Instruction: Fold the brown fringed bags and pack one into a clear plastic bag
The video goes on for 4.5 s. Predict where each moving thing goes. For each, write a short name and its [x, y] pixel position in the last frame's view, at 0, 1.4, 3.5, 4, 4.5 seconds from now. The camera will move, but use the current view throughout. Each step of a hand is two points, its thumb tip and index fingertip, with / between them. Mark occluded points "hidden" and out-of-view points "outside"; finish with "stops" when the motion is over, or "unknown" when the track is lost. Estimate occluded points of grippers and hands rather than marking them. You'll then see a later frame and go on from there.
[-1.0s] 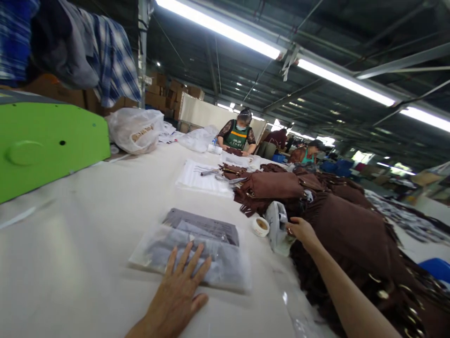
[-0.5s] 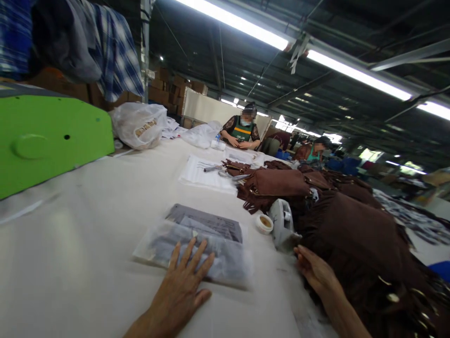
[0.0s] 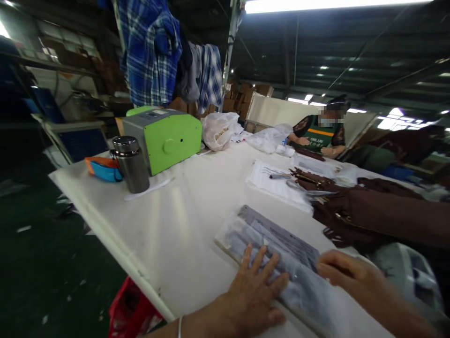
brown fringed bag with wrist strap: [383, 212] [383, 212] [410, 215] [426, 195] [406, 102]
left hand: [290, 322]/[289, 277] [278, 314]/[287, 275] [361, 209]/[354, 211] [399, 176]/[397, 181] [412, 75]/[386, 84]
right hand: [322, 272]/[325, 278] [270, 226]/[270, 213] unknown

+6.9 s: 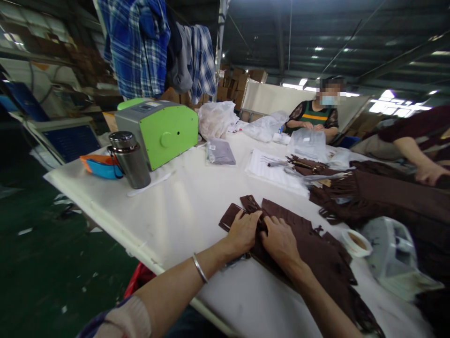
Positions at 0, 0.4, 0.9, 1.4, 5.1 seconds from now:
left hand: [253, 229]/[262, 212] [250, 227]/[263, 211] [228, 207]/[222, 199] [236, 250]/[228, 239] unknown
right hand: [265, 229]/[262, 225] [267, 224]/[268, 211] [263, 231]/[266, 217] [260, 249]/[262, 224] [357, 186]/[368, 183]

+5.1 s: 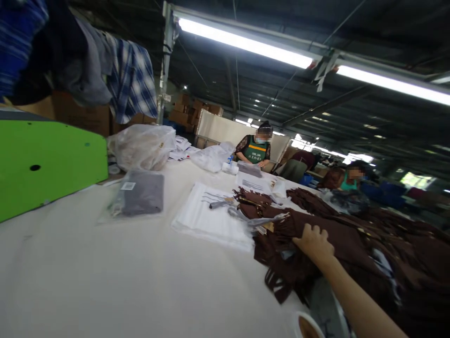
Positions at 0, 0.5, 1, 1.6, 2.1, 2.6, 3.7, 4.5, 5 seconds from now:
brown fringed bag with paper tag: [323, 239] [356, 229] [380, 288] hidden outside outside [235, 239] outside outside
right hand: [297, 235]/[305, 230] [368, 204]/[363, 203] [439, 206]/[395, 195] outside unknown

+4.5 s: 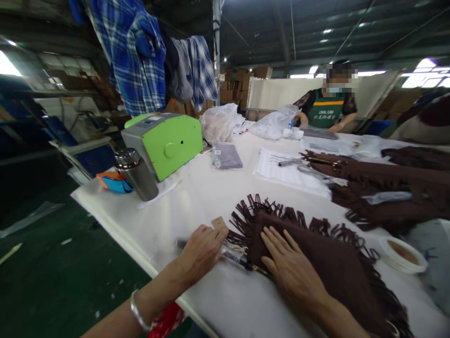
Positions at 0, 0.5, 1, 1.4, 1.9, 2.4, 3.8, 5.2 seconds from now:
brown fringed bag with paper tag: [316, 268] [315, 265] [313, 263] [304, 256] [305, 257] [312, 263] [307, 271] [303, 274]
left hand: [220, 254]/[227, 236] [223, 237]/[235, 234] [231, 230]/[233, 230] [216, 262]/[217, 263] [226, 283]/[222, 278] [223, 275]/[222, 274] [287, 258]/[292, 237] [257, 257]/[272, 259]
right hand: [265, 255]/[260, 230] [261, 257]/[257, 235] [252, 242]/[238, 227] [244, 240]/[238, 232] [240, 237]/[236, 201] [243, 229]/[238, 228] [333, 294]/[342, 267] [324, 295]/[331, 268]

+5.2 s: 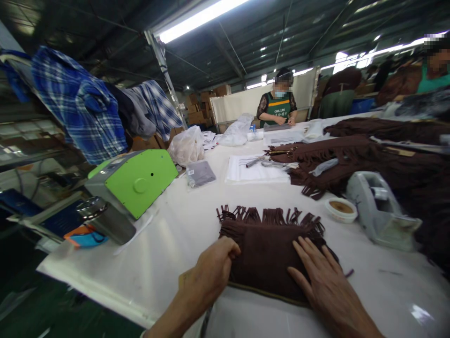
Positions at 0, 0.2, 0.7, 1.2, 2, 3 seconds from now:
brown fringed bag with paper tag: [271, 257] [270, 258] [273, 257] [266, 251] [269, 254] [246, 259]
left hand: [224, 257]/[238, 254] [227, 254]/[241, 248] [246, 247]/[245, 224] [301, 292]/[312, 276] [279, 259]/[280, 233] [234, 229]/[236, 211]
right hand: [290, 270]/[293, 243] [290, 268]/[292, 243] [288, 267]/[291, 242] [431, 317]/[389, 313] unknown

